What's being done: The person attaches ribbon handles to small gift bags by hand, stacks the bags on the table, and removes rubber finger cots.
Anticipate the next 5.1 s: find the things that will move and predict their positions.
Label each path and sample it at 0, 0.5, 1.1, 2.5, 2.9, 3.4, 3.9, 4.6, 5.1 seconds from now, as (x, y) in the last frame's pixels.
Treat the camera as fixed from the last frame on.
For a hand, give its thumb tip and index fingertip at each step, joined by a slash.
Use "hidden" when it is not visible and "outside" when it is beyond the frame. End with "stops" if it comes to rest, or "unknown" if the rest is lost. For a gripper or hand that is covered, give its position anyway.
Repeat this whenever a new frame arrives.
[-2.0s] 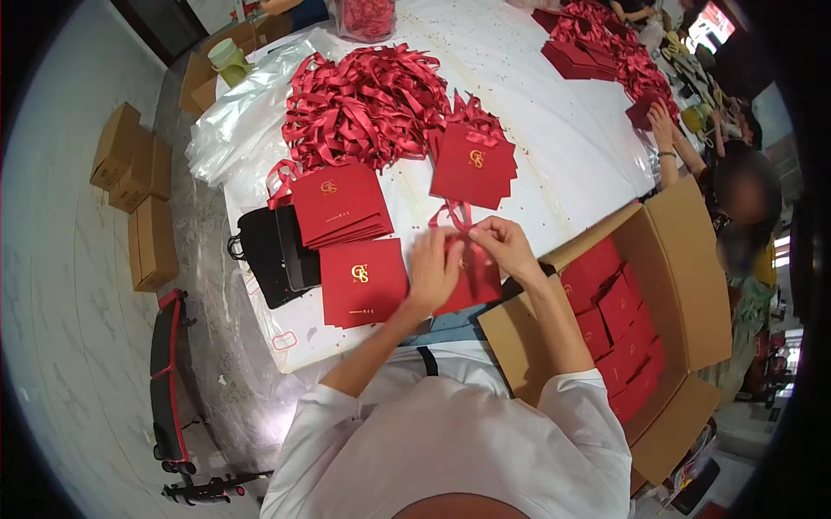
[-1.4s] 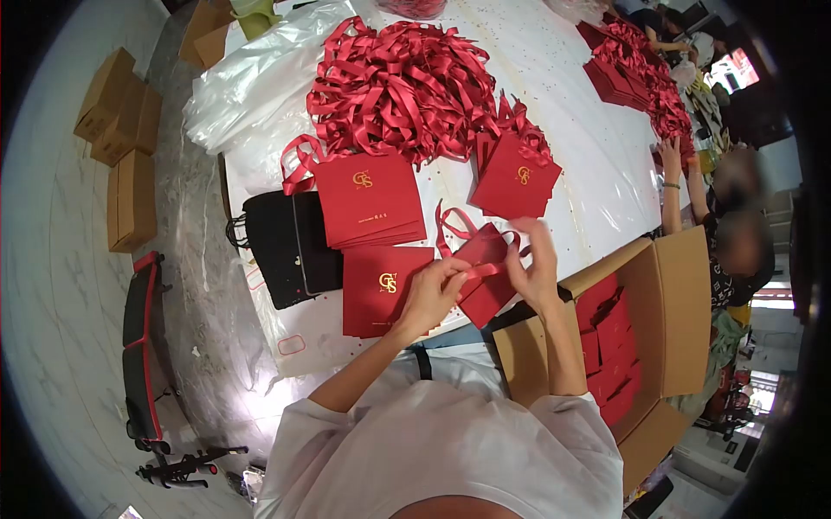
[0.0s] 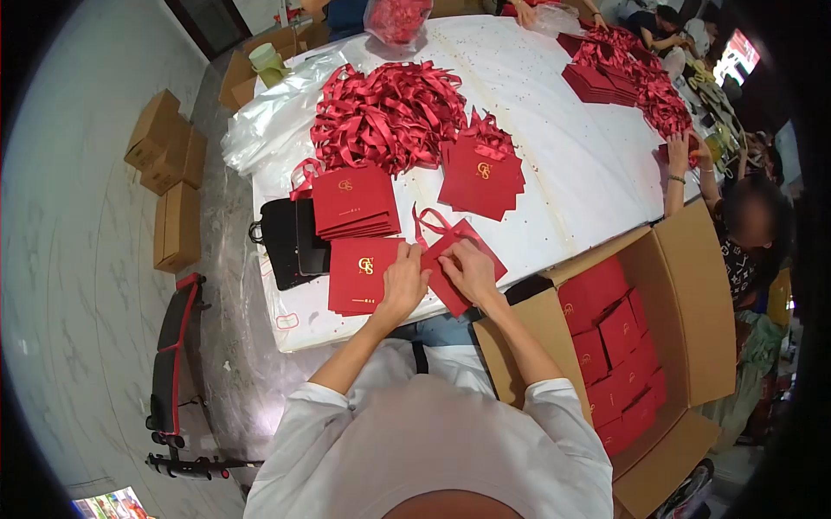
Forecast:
red gift bag with gold logo: (462, 266) (453, 253) (435, 259) (396, 273) (402, 278) (406, 279) (419, 287) (417, 281) (433, 281)
red satin ribbon handle: (458, 252) (455, 234) (435, 234) (414, 244) (414, 254) (420, 252) (436, 265) (438, 261) (454, 263)
left hand: (428, 270)/(420, 252) (425, 257)/(424, 246) (423, 250)/(422, 244) (384, 241)/(380, 235) (390, 228)/(385, 213) (402, 240)/(401, 225) (424, 234)/(418, 230) (430, 234)/(431, 230) (429, 277)/(431, 257)
right hand: (444, 259)/(449, 258) (439, 253)/(445, 250) (430, 253)/(439, 247) (421, 214)/(424, 219) (407, 232)/(415, 228) (419, 230)/(425, 228) (437, 241)/(439, 239) (439, 225)/(437, 225) (458, 204)/(457, 205)

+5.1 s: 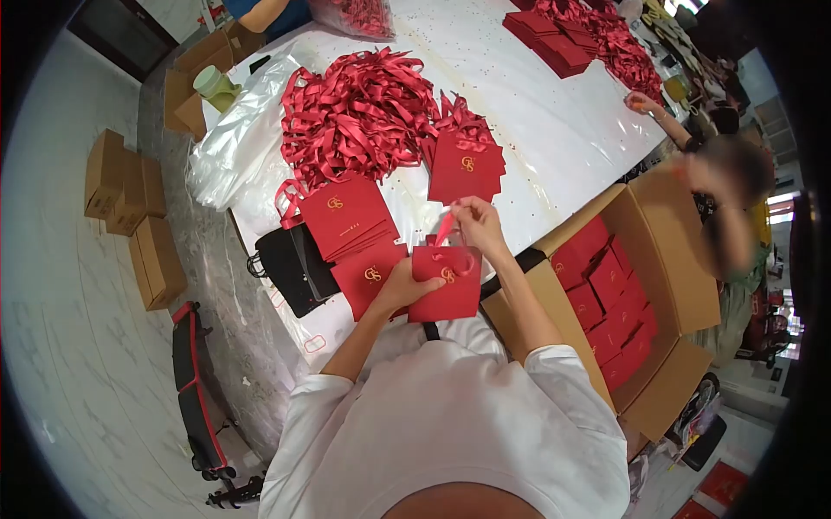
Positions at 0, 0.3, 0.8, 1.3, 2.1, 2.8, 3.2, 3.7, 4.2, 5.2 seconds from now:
red gift bag with gold logo: (444, 283) (442, 289) (447, 221) (469, 185) stops
red gift bag with gold logo: (371, 280) (371, 280) (371, 280) (364, 279) (369, 282) (376, 285) (387, 287) (391, 289) (388, 287) (396, 290)
red satin ribbon handle: (457, 259) (455, 231) (449, 187) (474, 155) stops
red satin ribbon handle: hidden hidden hidden hidden (386, 175) (440, 249) (434, 276) (428, 271) (425, 267) (428, 274)
left hand: (442, 282)/(438, 261) (441, 290)/(438, 271) (414, 242)/(411, 229) (369, 275)/(361, 261) (387, 257)/(378, 234) (420, 254)/(421, 246) (396, 277)/(383, 253) (394, 274)/(390, 259) (397, 273)/(396, 264) (415, 279)/(408, 273)
right hand: (453, 207)/(451, 207) (453, 201)/(451, 197) (479, 211)/(481, 207) (507, 172)/(511, 167) (399, 189)/(404, 187) (453, 211)/(452, 216) (416, 258)/(413, 255) (404, 268)/(405, 263) (405, 269)/(409, 265) (414, 228)/(413, 233)

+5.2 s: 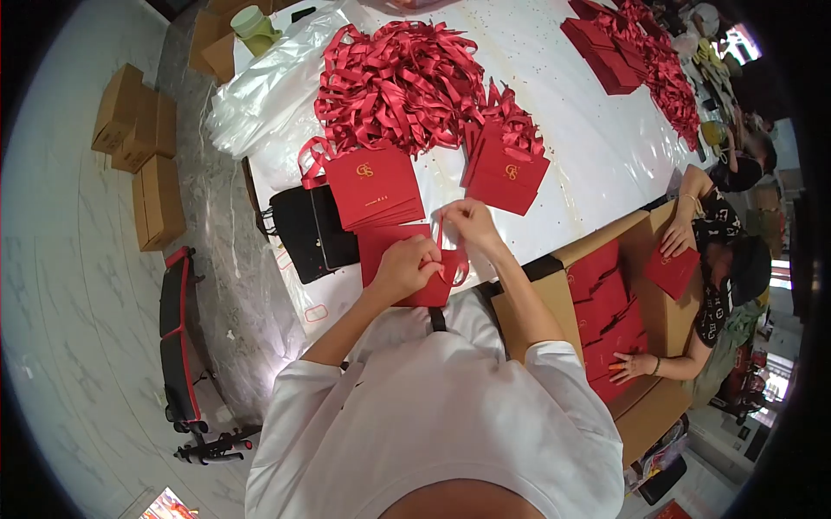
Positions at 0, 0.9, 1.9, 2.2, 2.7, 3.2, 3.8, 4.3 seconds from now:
red satin ribbon handle: (451, 262) (439, 243) (432, 233) (435, 234) (437, 236) (433, 236) (436, 237) (446, 266)
left hand: (438, 266)/(432, 259) (438, 245)/(436, 241) (396, 260)/(393, 242) (400, 258)/(394, 239) (400, 265)/(401, 242) (393, 253)/(394, 245) (407, 253)/(405, 248) (417, 261)/(418, 256)
right hand: (443, 213)/(440, 217) (453, 252)/(460, 249) (408, 250)/(414, 248) (414, 252)/(422, 251) (419, 258)/(426, 256) (409, 261)/(419, 260) (411, 257)/(419, 254) (424, 248)/(429, 251)

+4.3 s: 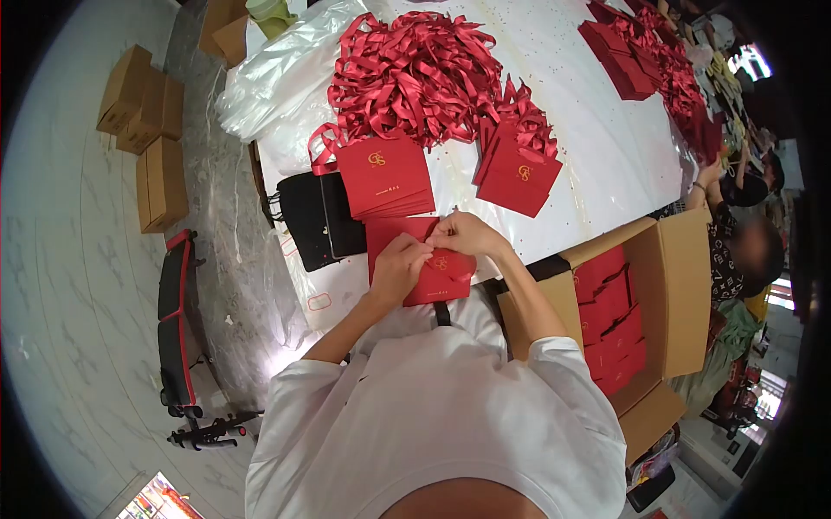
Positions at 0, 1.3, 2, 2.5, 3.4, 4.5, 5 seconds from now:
red gift bag with gold logo: (436, 269) (434, 267) (434, 268) (435, 267) (445, 256) (406, 261) (426, 268)
red satin ribbon handle: (456, 261) (440, 245) (441, 250) (443, 250) (462, 229) (457, 220) (439, 211)
left hand: (427, 255)/(428, 249) (425, 223)/(414, 223) (433, 223)/(428, 226) (434, 217)/(435, 222) (426, 234)/(432, 224) (407, 277)/(405, 259) (429, 299)/(444, 264)
right hand: (434, 242)/(438, 245) (441, 222)/(445, 219) (441, 230)/(443, 225) (439, 230)/(440, 227) (478, 196)/(472, 201) (473, 196)/(468, 198) (440, 143)/(448, 140)

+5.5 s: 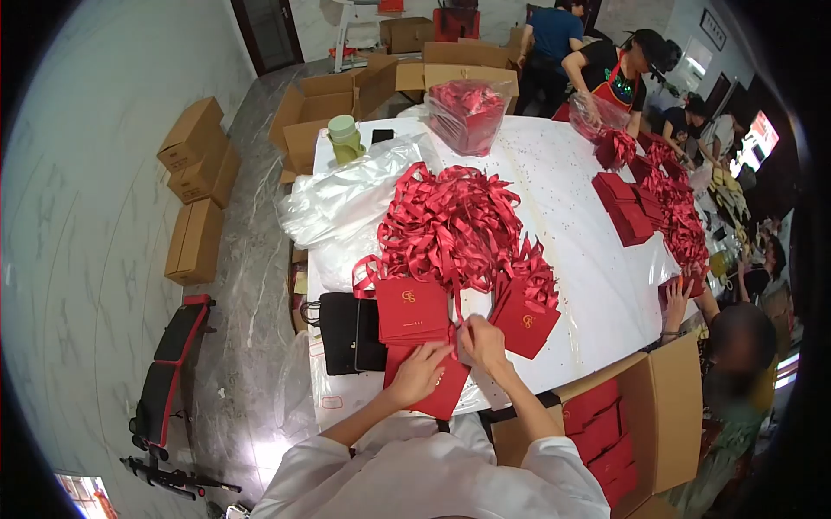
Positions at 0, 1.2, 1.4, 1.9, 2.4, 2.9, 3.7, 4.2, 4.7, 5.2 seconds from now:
red gift bag with gold logo: (434, 383) (432, 385) (435, 387) (434, 390) (437, 391) (440, 389) (455, 392) (459, 392) (453, 382) (457, 381)
red satin ribbon handle: (458, 309) (472, 386) (467, 384) (467, 386) (468, 385) (469, 383) (474, 395) (475, 378) (479, 385) (470, 381)
left hand: (443, 372)/(451, 347) (441, 379)/(441, 353) (441, 382)/(440, 359) (436, 374)/(443, 363) (439, 374)/(450, 365) (447, 377)/(456, 367) (465, 387)/(468, 381) (471, 386)/(466, 378) (469, 361)/(466, 354) (447, 391)/(444, 391)
right hand: (464, 327)/(469, 327) (465, 369)/(463, 368) (460, 373)/(459, 370) (460, 375)/(461, 372) (459, 375)/(462, 374) (462, 375)/(466, 373) (477, 376)/(476, 374) (492, 346)/(490, 349) (477, 382)/(483, 390) (490, 369)/(498, 369)

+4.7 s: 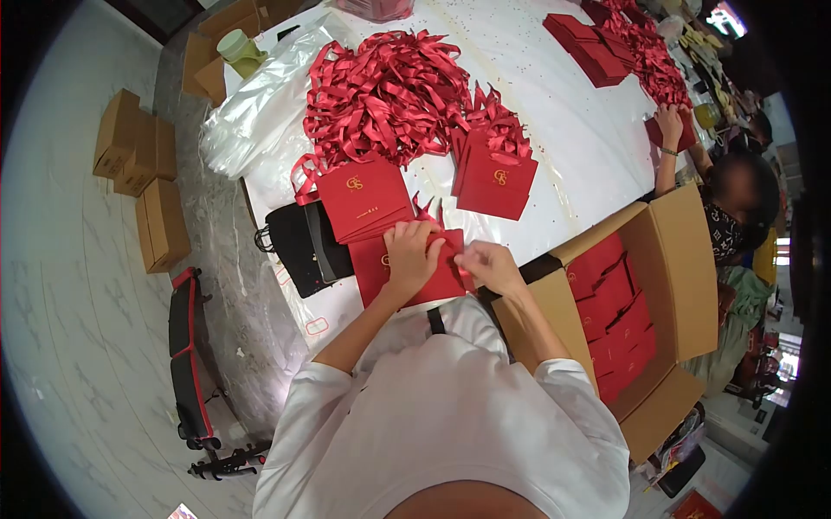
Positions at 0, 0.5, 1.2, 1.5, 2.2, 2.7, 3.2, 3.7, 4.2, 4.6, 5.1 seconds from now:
red gift bag with gold logo: (430, 267) (436, 264) (436, 265) (441, 271) (446, 272) (444, 269) (450, 275) (448, 275) (447, 276) (449, 273) (470, 267)
red satin ribbon handle: (425, 214) (425, 214) (425, 214) (425, 214) (425, 214) (425, 214) (425, 214) (425, 214) (425, 214) (425, 214) (505, 201)
red satin ribbon handle: (461, 263) (451, 261) (456, 243) (467, 243) (459, 249) (450, 248) (458, 271) (456, 254) (455, 256) (457, 254) (497, 215)
left hand: (441, 238)/(436, 232) (427, 279)/(425, 280) (418, 242)/(413, 229) (419, 256)/(415, 240) (416, 252)/(418, 246) (433, 255)/(425, 246) (440, 261)/(437, 257) (432, 232)/(429, 226) (440, 225)/(437, 222) (443, 227)/(444, 223) (463, 255)/(458, 230)
right hand: (458, 261)/(467, 268) (471, 242)/(481, 240) (437, 252)/(441, 249) (439, 251)/(444, 248) (429, 257)/(437, 256) (444, 246)/(443, 239) (438, 253)/(440, 254) (467, 210)/(473, 217) (452, 224)/(455, 227) (453, 221)/(454, 225) (499, 180)/(495, 185)

